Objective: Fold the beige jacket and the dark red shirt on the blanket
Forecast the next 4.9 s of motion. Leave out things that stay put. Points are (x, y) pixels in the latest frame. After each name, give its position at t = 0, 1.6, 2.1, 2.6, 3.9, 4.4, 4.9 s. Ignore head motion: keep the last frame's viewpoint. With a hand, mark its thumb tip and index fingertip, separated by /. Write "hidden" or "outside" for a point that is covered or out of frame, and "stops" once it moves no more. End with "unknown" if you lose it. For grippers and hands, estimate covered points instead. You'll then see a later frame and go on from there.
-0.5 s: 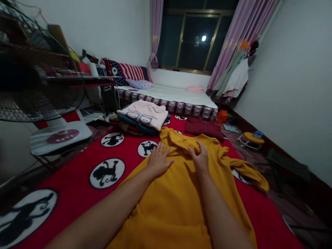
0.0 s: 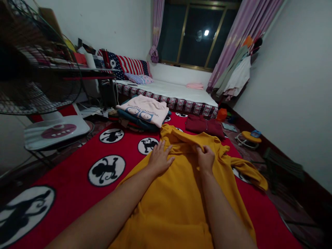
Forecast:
mustard yellow long-sleeve shirt: (182, 188) (183, 189) (194, 179) (195, 174) (194, 173) (193, 189) (196, 189)
left hand: (174, 157)/(172, 146) (166, 173)/(162, 171) (194, 188)/(200, 185) (187, 164)/(184, 152) (188, 164)/(186, 155) (171, 149)/(173, 144) (170, 152)/(175, 148)
right hand: (199, 146)/(199, 148) (192, 135)/(191, 132) (199, 145)/(197, 142) unknown

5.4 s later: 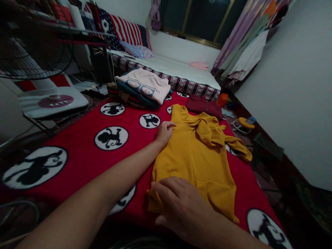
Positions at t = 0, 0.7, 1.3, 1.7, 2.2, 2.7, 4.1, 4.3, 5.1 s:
mustard yellow long-sleeve shirt: (193, 158) (189, 156) (195, 157) (194, 157) (195, 154) (194, 154) (193, 156) (194, 155) (196, 148)
left hand: (170, 129)/(176, 126) (172, 131)/(178, 131) (190, 137)/(190, 128) (190, 137)/(190, 128) (189, 137)/(189, 134) (189, 137)/(188, 136) (177, 128)/(184, 124) (179, 129)/(186, 125) (183, 127)/(186, 126)
right hand: (159, 218)/(152, 188) (192, 164)/(189, 151) (207, 146)/(206, 139) (236, 126)/(235, 122) (213, 130)/(208, 130) (202, 122)/(201, 124) (239, 122)/(234, 122) unknown

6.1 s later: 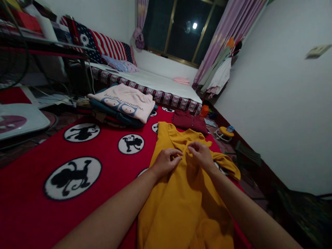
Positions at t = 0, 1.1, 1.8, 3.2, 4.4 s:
mustard yellow long-sleeve shirt: (183, 180) (184, 173) (181, 180) (184, 188) (182, 169)
left hand: (180, 159)/(183, 156) (185, 142)/(187, 140) (155, 131)/(159, 131) (170, 182)/(176, 179) (177, 177)/(176, 158)
right hand: (189, 148)/(188, 148) (212, 177)/(212, 177) (193, 193)/(183, 178) (185, 160)/(187, 153) (170, 129)/(171, 130)

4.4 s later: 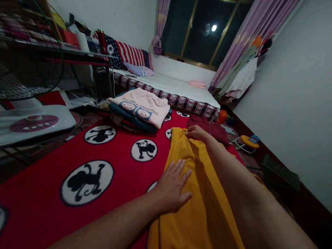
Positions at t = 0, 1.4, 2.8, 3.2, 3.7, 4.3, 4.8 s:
mustard yellow long-sleeve shirt: (197, 183) (197, 206) (202, 207) (195, 206) (202, 215) (199, 215) (199, 214)
left hand: (193, 196)/(191, 171) (191, 194)/(192, 173) (174, 166)/(177, 165) (174, 167)/(178, 167) (174, 168)/(178, 168) (176, 160)/(176, 171) (175, 178)/(168, 180)
right hand: (185, 136)/(187, 137) (189, 162)/(187, 151) (182, 191)/(179, 180) (200, 182)/(197, 173) outside (200, 202)/(198, 182) (199, 209)/(196, 188)

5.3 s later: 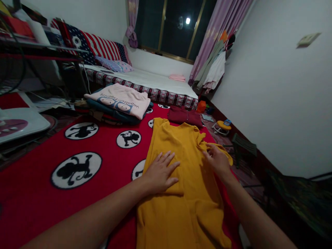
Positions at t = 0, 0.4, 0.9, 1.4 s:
left hand: (177, 181)/(180, 164) (178, 181)/(180, 164) (174, 171)/(179, 165) (175, 173)/(178, 173)
right hand: (203, 152)/(205, 147) (222, 153)/(221, 152) (193, 147)/(189, 142) (212, 224)/(200, 196)

